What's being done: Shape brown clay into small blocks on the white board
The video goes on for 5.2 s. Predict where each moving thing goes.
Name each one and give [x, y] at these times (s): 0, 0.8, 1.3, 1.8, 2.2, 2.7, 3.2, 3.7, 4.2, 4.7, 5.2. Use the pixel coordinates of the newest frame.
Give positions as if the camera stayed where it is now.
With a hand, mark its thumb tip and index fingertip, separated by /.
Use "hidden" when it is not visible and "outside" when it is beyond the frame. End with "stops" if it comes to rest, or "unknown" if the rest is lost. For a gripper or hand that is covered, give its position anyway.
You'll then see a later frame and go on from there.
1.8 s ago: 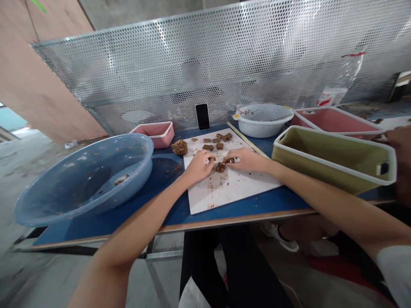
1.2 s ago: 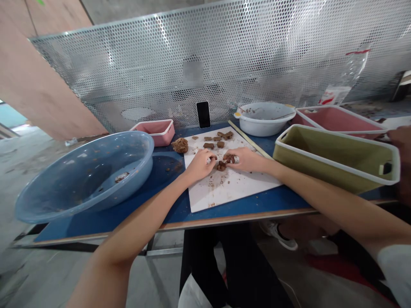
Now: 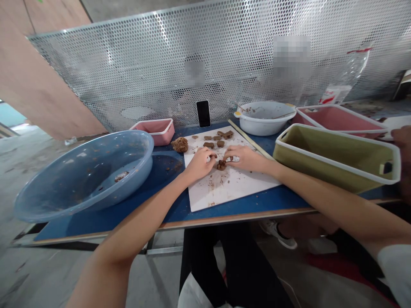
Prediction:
small brown clay piece: [229, 158] [229, 150] [227, 151] [230, 147] [229, 148] [229, 148] [229, 148] [229, 148] [229, 148] [229, 148] hidden
left hand: [213, 157]/[217, 160] [214, 158]/[217, 161] [214, 158]/[217, 160] [211, 158]/[216, 160] [209, 161]/[220, 162] [207, 163]/[219, 163] [210, 164]/[221, 164] [211, 164]/[220, 165] [208, 156]/[218, 159] [207, 156]/[216, 158] [206, 159]/[216, 161]

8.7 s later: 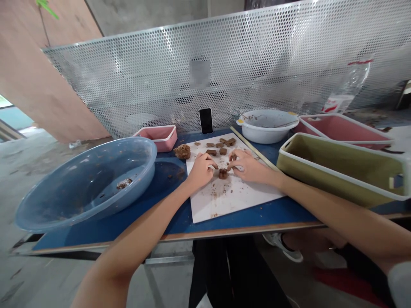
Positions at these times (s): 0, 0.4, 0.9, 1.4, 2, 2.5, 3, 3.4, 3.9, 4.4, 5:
right hand: [234, 168]/[229, 173] [233, 168]/[228, 172] [232, 171]/[227, 174] [232, 170]/[228, 173] [227, 170]/[225, 170] [227, 171]/[225, 170] [226, 170]/[225, 170] [226, 170]/[224, 171] [228, 169]/[225, 170] [222, 179]/[223, 171] [221, 177]/[220, 168]

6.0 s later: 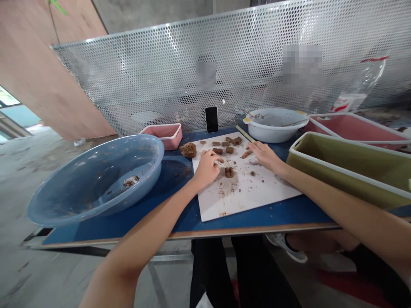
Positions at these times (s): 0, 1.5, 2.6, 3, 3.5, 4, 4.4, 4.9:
left hand: [212, 165]/[223, 165] [212, 166]/[222, 165] [213, 167]/[223, 167] [213, 167]/[223, 167] [213, 167]/[223, 167] [214, 169]/[223, 155] [218, 171]/[225, 156] [219, 171]/[226, 159]
right hand: [247, 142]/[245, 152] [228, 177]/[230, 171] [230, 179]/[233, 171] [230, 180]/[233, 173] [230, 181]/[233, 173] [232, 178]/[232, 171] [231, 176]/[233, 169] [229, 172]/[232, 164]

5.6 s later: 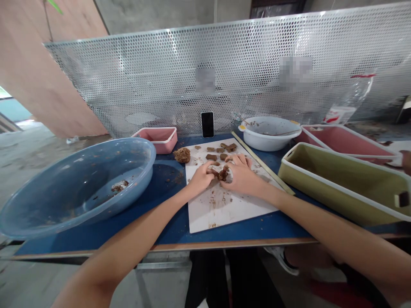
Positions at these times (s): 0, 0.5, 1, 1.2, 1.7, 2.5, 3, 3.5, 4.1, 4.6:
left hand: [212, 180]/[220, 166] [212, 180]/[220, 166] [211, 180]/[222, 169] [210, 178]/[220, 168] [209, 177]/[219, 169] [209, 177]/[220, 170] [211, 178]/[221, 172] [210, 178]/[220, 172] [212, 178]/[222, 177] [212, 179]/[222, 180]
right hand: [221, 181]/[224, 174] [221, 181]/[226, 175] [222, 181]/[226, 176] [223, 180]/[226, 175] [223, 178]/[227, 173] [224, 174]/[227, 168] [225, 173]/[227, 168] [225, 173]/[226, 168] [224, 175]/[225, 171] [223, 176]/[225, 171]

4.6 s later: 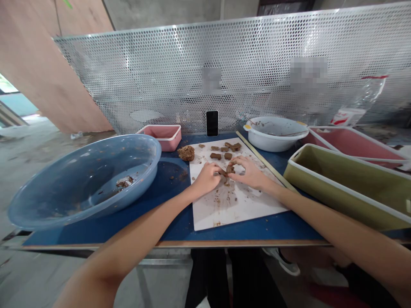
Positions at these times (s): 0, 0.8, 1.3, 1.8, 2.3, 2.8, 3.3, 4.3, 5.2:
brown clay lump: [230, 169] [230, 169] [229, 167] [229, 168] [228, 171] [227, 171] [227, 172] [226, 177] [226, 178]
right hand: [228, 175]/[230, 170] [229, 173]/[230, 169] [229, 171]/[229, 167] [229, 173]/[229, 168] [229, 175]/[228, 167] [229, 176]/[228, 167] [229, 177]/[228, 169] [227, 183]/[228, 176] [236, 178]/[228, 173]

